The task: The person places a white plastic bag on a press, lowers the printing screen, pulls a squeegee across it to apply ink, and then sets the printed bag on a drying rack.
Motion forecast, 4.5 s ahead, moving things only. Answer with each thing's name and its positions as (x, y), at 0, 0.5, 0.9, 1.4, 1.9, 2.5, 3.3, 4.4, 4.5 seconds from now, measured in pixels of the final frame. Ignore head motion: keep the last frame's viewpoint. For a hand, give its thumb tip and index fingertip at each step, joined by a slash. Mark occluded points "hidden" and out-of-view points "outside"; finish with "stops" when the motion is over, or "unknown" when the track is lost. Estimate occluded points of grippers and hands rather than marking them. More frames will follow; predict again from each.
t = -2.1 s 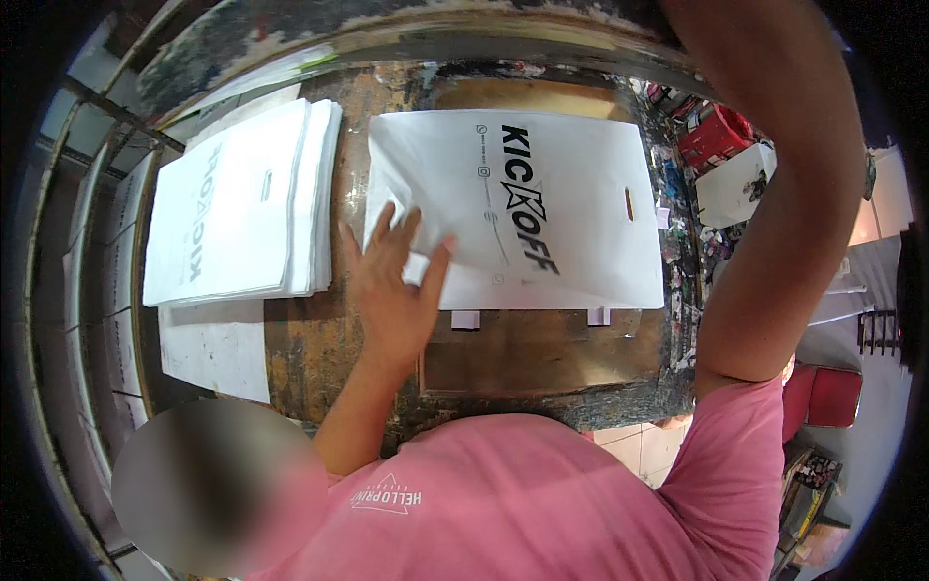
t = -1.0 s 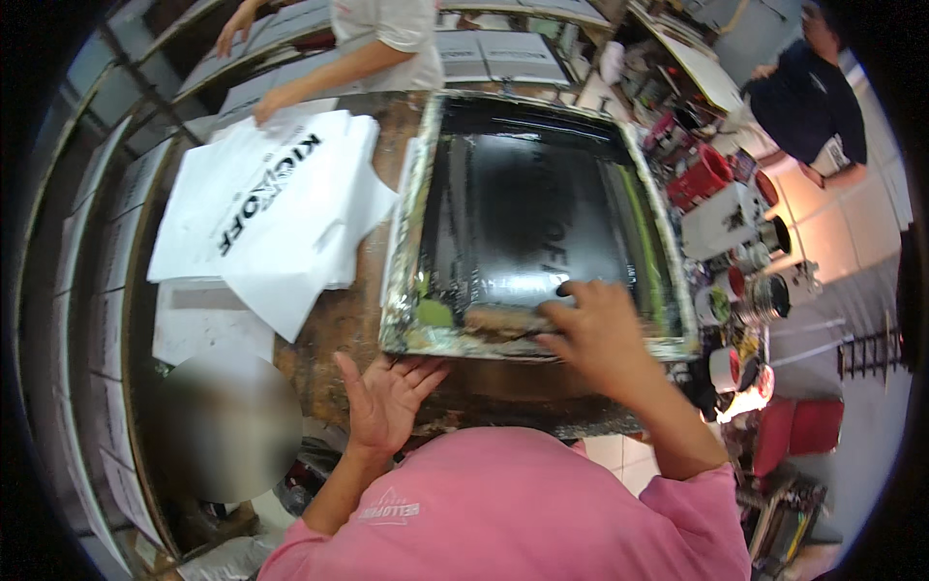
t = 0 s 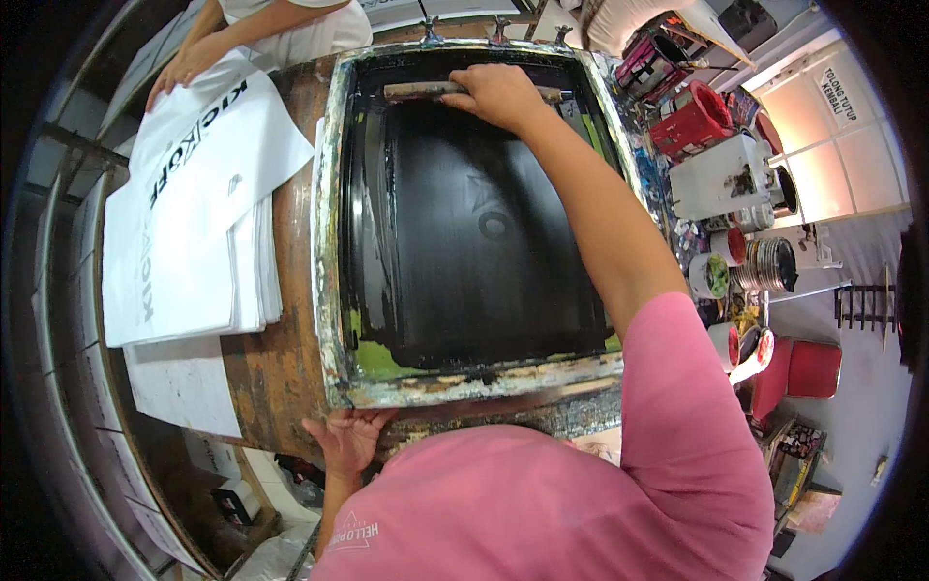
screen printing frame: (479, 225) (503, 241) (457, 224) (364, 54) (318, 53) (354, 106) (474, 218) (506, 268) (504, 281)
wooden squeegee: (476, 92) (521, 368) (520, 126) (464, 3) outside outside (483, 203) (528, 329) (538, 300)
white plastic bag: hidden hidden (473, 392) (472, 226) (400, 245) (186, 260) (193, 235) stops
left hand: (296, 422)/(349, 406) (270, 430)/(331, 396) (415, 349)/(349, 288) (432, 351)/(369, 302) (242, 299)/(216, 267) (174, 248)/(138, 211) (309, 417)/(369, 392) (219, 454)/(278, 385) (202, 458)/(254, 372)
right hand: (444, 106)/(462, 92) (497, 374)/(526, 344) (576, 150)/(639, 87) outside outside (667, 16)/outside (468, 224)/(472, 196) (505, 348)/(547, 300) (507, 325)/(558, 270)

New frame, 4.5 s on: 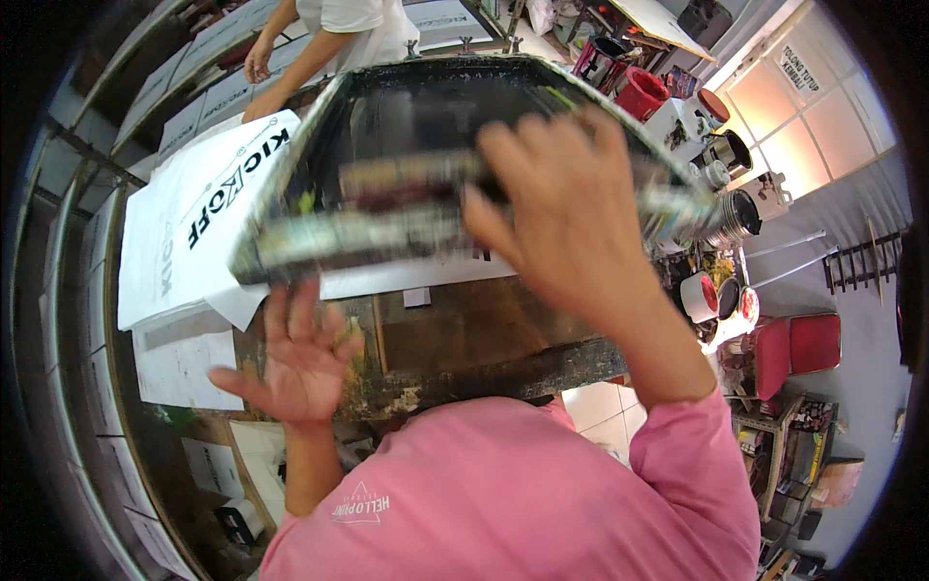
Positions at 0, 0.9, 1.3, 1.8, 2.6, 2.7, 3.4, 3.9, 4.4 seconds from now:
screen printing frame: (462, 160) (428, 10) (414, 27) (399, 67) (457, 194) (457, 194) (457, 194) (405, 137) (363, 49)
wooden squeegee: (486, 174) outside outside (474, 5) (461, 183) (455, 132) (473, 239) (467, 106) outside
white plastic bag: (421, 273) (472, 157) (328, 211) (252, 194) (240, 196) stops
white plastic bag: hidden (476, 186) (476, 186) (476, 186) (476, 186) (476, 186) (476, 186) (476, 186) (446, 179)
left hand: (207, 371)/(273, 279) (364, 199)/(340, 179) (194, 263)/(173, 236) (203, 190)/(181, 170) (318, 372)/(369, 354) (317, 373)/(368, 353) (315, 363)/(375, 338) (424, 293)/(371, 246) (404, 229)/(373, 198)
right hand: (467, 193)/(496, 154) outside outside outside (448, 203)/(451, 178) (439, 146)/(445, 128) (477, 252)/(489, 229) (514, 111)/(519, 65) outside

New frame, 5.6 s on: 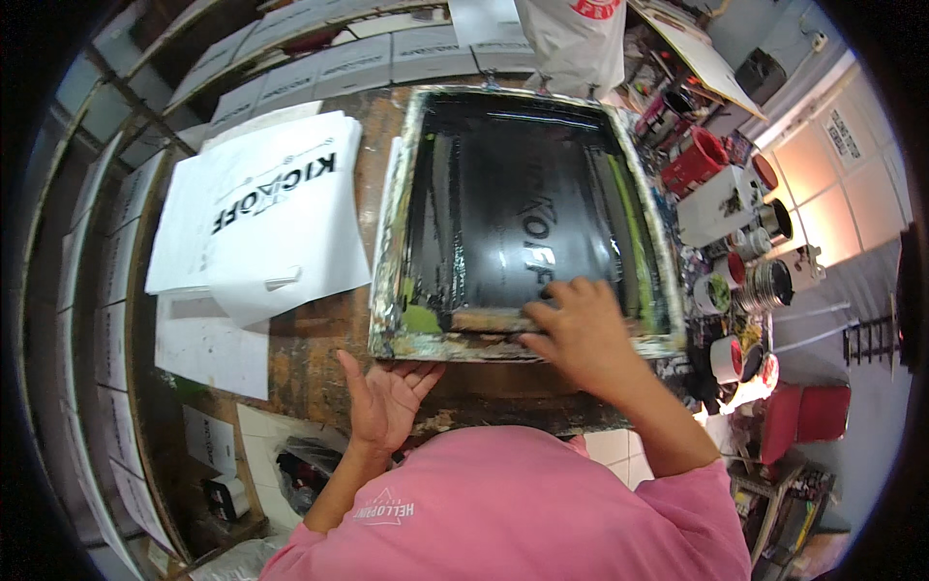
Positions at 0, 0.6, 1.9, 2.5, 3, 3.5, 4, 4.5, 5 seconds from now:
screen printing frame: (525, 225) (516, 235) (540, 145) (504, 106) (503, 106) (506, 210) (519, 228) (519, 228) (533, 236)
wooden squeegee: (540, 322) (521, 152) (597, 123) (566, 34) (576, 60) (546, 299) (526, 256) (520, 128) (545, 325)
white plastic bag: hidden hidden (527, 262) (512, 235) (328, 254) (270, 219) stops
left hand: (333, 351)/(410, 330) (343, 383)/(407, 370) (461, 329)/(413, 286) (401, 267)/(379, 234) (203, 241)/(199, 212) (327, 379)/(408, 331) (364, 386)/(414, 374) (345, 391)/(392, 393) (339, 373)/(407, 359)
right hand: (530, 341)/(535, 311) (500, 161)/(510, 147) (582, 129)/(619, 117) (602, 44)/(622, 27) (601, 64)/(636, 61) (548, 319)/(552, 264) (513, 280)/(511, 244) (498, 133)/(510, 122) (528, 339)/(548, 309)

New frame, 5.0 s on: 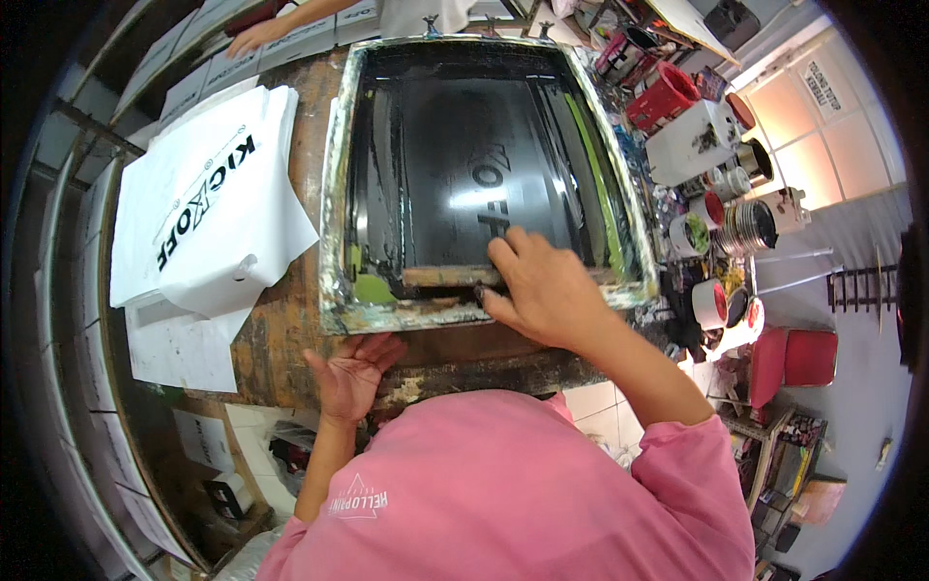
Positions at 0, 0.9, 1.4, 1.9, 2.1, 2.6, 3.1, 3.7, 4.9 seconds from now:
screen printing frame: (479, 182) (419, 100) (373, 44) (433, 122) (465, 172) (471, 187) (471, 187) (484, 142) (374, 19)
wooden squeegee: (501, 277) (490, 89) outside (490, 135) (497, 288) (467, 141) (469, 93) (512, 207) outside
white plastic bag: hidden (468, 170) (333, 221) (222, 199) stops
white plastic bag: hidden hidden (462, 148) (462, 148) hidden hidden hidden hidden (366, 192)
left hand: (295, 356)/(362, 330) (400, 222)/(365, 188) (193, 242)/(175, 212) (267, 359)/(317, 240) (302, 337)/(378, 317) (316, 364)/(381, 348) (312, 370)/(368, 341) (238, 370)/(313, 287) (204, 249)/(188, 227)

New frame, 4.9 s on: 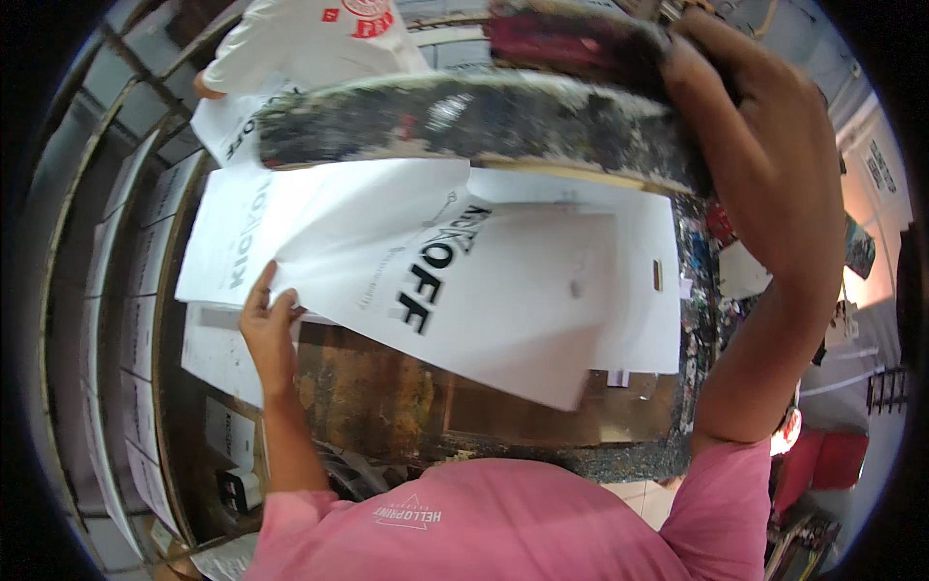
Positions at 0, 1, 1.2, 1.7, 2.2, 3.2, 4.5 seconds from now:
screen printing frame: (493, 119) (556, 165) (554, 161) (576, 157) (557, 157) (554, 272) (574, 302)
wooden squeegee: (610, 46) (625, 128) (627, 106) (670, 95) (632, 79) (552, 388) (578, 379)
white plastic bag: (457, 276) (293, 233) (300, 235) (291, 244) (293, 236) (265, 209) hidden
left hand: (288, 291)/(274, 263) (233, 224)/(234, 211) (225, 226)/(230, 223) (221, 216)/(223, 215) (232, 188)/(203, 175) (376, 398)/(429, 400) (324, 411)/(402, 386)
right hand: (677, 57)/(693, 66) (672, 143)/(683, 87) (688, 127)/(693, 84) (731, 116)/(717, 74) (683, 95)/(692, 74) (532, 404)/(537, 374) (558, 383)/(584, 352)

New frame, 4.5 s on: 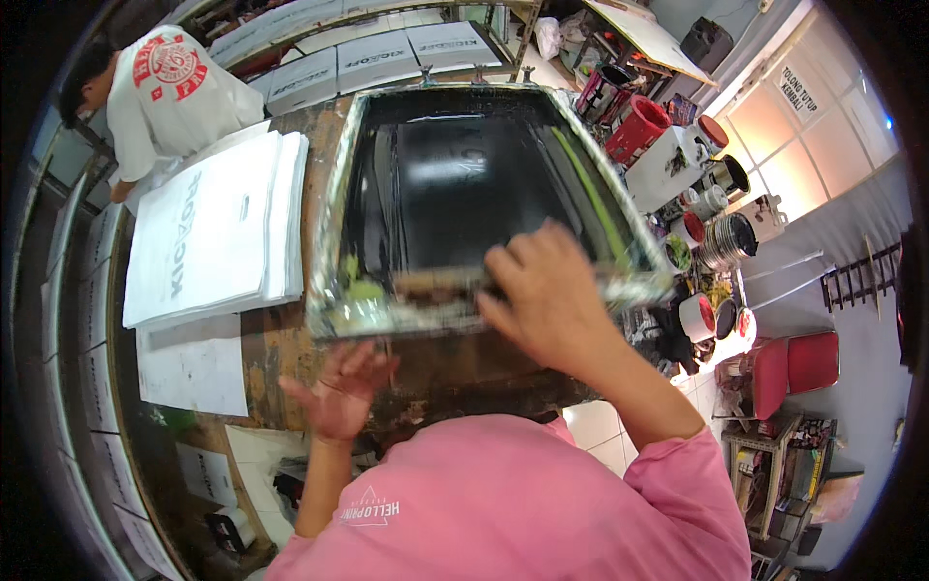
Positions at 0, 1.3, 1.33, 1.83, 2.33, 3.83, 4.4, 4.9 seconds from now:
screen printing frame: (476, 203) (367, 62) (374, 61) (376, 90) (404, 85) (473, 37) (457, 41) (450, 35)
wooden squeegee: (501, 283) outside outside (467, 19) hidden outside outside outside
white plastic bag: hidden (308, 259) (290, 261) (227, 235) (232, 221) (232, 221) hidden hidden
white plastic bag: hidden (435, 175) (435, 175) (435, 175) (435, 175) (493, 205) (483, 214) (493, 209)
left hand: (273, 376)/(340, 332) (166, 282)/(156, 262) (158, 282)/(149, 261) (140, 271)/(131, 258) (431, 344)/(398, 275) (354, 225)/(351, 229) (352, 263)/(348, 252) (359, 217)/(352, 217)
right hand: (482, 291)/(500, 256) outside outside (506, 4)/(548, 8) (467, 3)/outside outside/(532, 13) outside/(552, 31) outside/(544, 23)

